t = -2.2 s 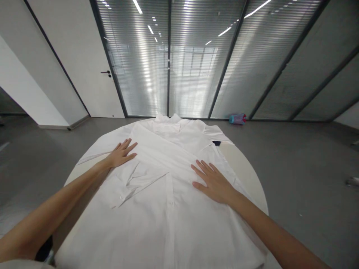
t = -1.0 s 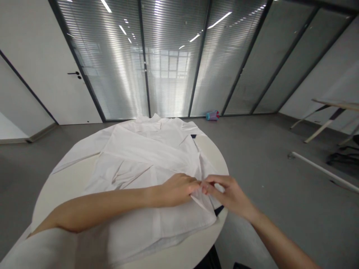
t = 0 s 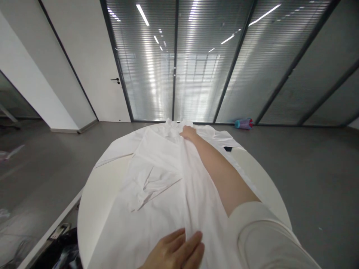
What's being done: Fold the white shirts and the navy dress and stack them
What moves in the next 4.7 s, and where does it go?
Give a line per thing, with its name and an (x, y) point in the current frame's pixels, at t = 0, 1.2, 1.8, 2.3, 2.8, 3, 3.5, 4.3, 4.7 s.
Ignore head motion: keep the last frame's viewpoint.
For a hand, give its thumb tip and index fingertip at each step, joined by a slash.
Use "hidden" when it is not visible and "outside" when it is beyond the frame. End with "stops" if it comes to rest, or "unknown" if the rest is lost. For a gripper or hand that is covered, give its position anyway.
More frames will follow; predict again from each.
white long-sleeved shirt: (171, 187) (169, 184) (170, 179) (170, 179) (168, 183) (168, 184) (170, 185) (184, 180) (185, 178)
left hand: (199, 264)/(200, 246) (183, 248)/(183, 250) (210, 250)/(215, 213) (138, 173)/(140, 171) (125, 182)/(122, 171) (126, 183)/(122, 172) (128, 159)/(125, 156) (172, 134)/(172, 132) (174, 137)/(175, 136)
right hand: (181, 135)/(184, 131) (175, 134)/(180, 128) (175, 131)/(181, 127) (170, 130)/(167, 129) (107, 259)/outside (98, 263)/(98, 262) (95, 261)/(101, 258) (173, 260)/(182, 255) outside/(193, 259)

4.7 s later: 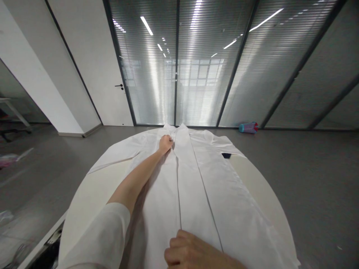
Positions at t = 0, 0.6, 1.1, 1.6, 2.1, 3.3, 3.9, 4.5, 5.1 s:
left hand: (170, 142)/(172, 141) (175, 142)/(176, 138) (176, 140)/(173, 134) (184, 160)/(185, 153) (177, 142)/(173, 134) (173, 209)/(182, 195) (175, 256)/(189, 240) (177, 256)/(188, 236) (177, 255)/(189, 235)
right hand: outside outside (160, 247)/(153, 228) (161, 257)/(152, 229) (161, 250)/(152, 229) outside/(160, 251) outside/(159, 257) outside/(158, 253) outside/(160, 251)

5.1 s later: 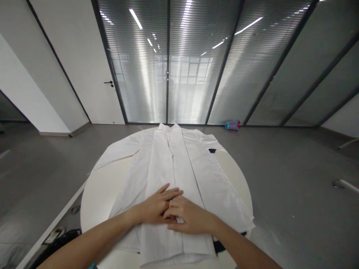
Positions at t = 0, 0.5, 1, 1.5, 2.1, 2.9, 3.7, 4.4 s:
white long-sleeved shirt: (174, 176) (174, 176) (174, 176) (174, 176) (174, 176) (175, 176) (173, 176) (172, 163)
left hand: (176, 222)/(184, 209) (172, 221)/(177, 216) (173, 222)/(176, 217) (175, 223)/(179, 214) (173, 222)/(179, 213) (135, 225)/(161, 224) (146, 215)/(160, 206) (157, 172)/(152, 180)
right hand: (169, 230)/(163, 220) (166, 224)/(163, 219) (165, 223)/(165, 221) (164, 223)/(163, 219) (166, 224)/(163, 219) (206, 211)/(190, 210) (207, 220)/(189, 205) (191, 173)/(191, 172)

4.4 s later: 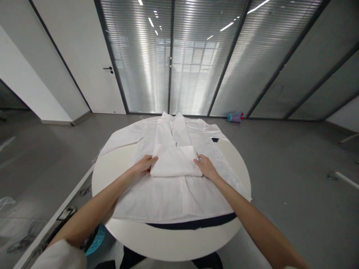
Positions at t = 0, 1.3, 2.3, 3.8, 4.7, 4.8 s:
left hand: (162, 157)/(157, 164) (157, 158)/(161, 157) (180, 161)/(178, 154) unknown
right hand: (194, 159)/(194, 159) (195, 159)/(194, 159) (195, 160)/(192, 161) (183, 158)/(185, 150) (191, 159)/(198, 166) (192, 159)/(197, 164)

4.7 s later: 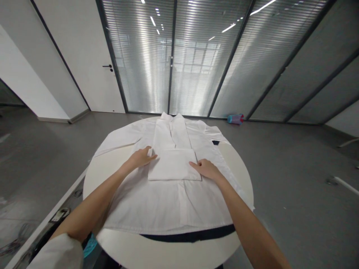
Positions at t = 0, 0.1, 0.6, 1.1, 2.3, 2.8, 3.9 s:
white long-sleeved shirt: (174, 152) (174, 152) (175, 153) (153, 182) (184, 151) (179, 167) (185, 167)
left hand: (156, 156)/(152, 150) (161, 167)/(162, 157) (157, 176)/(163, 175) (113, 196)/(106, 178) (131, 134)/(136, 126) (137, 136)/(133, 140) (168, 130)/(167, 127)
right hand: (190, 163)/(198, 170) (191, 163)/(197, 168) (191, 169)/(191, 157) (179, 145)/(178, 144) (220, 150)/(221, 152) (214, 163)/(215, 170) (210, 184)/(209, 185)

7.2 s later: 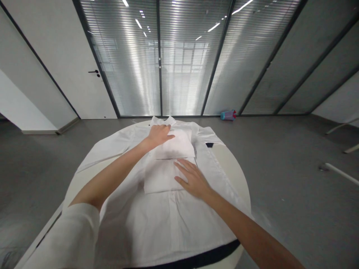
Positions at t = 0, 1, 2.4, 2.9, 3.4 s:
white long-sleeved shirt: (171, 161) (171, 168) (162, 175) stops
left hand: (173, 136)/(168, 131) (156, 160)/(155, 156) (168, 176)/(168, 160) (168, 181)/(166, 161) (157, 178)/(157, 161)
right hand: (175, 178)/(173, 164) (188, 154)/(189, 153) (166, 172)/(165, 159) unknown

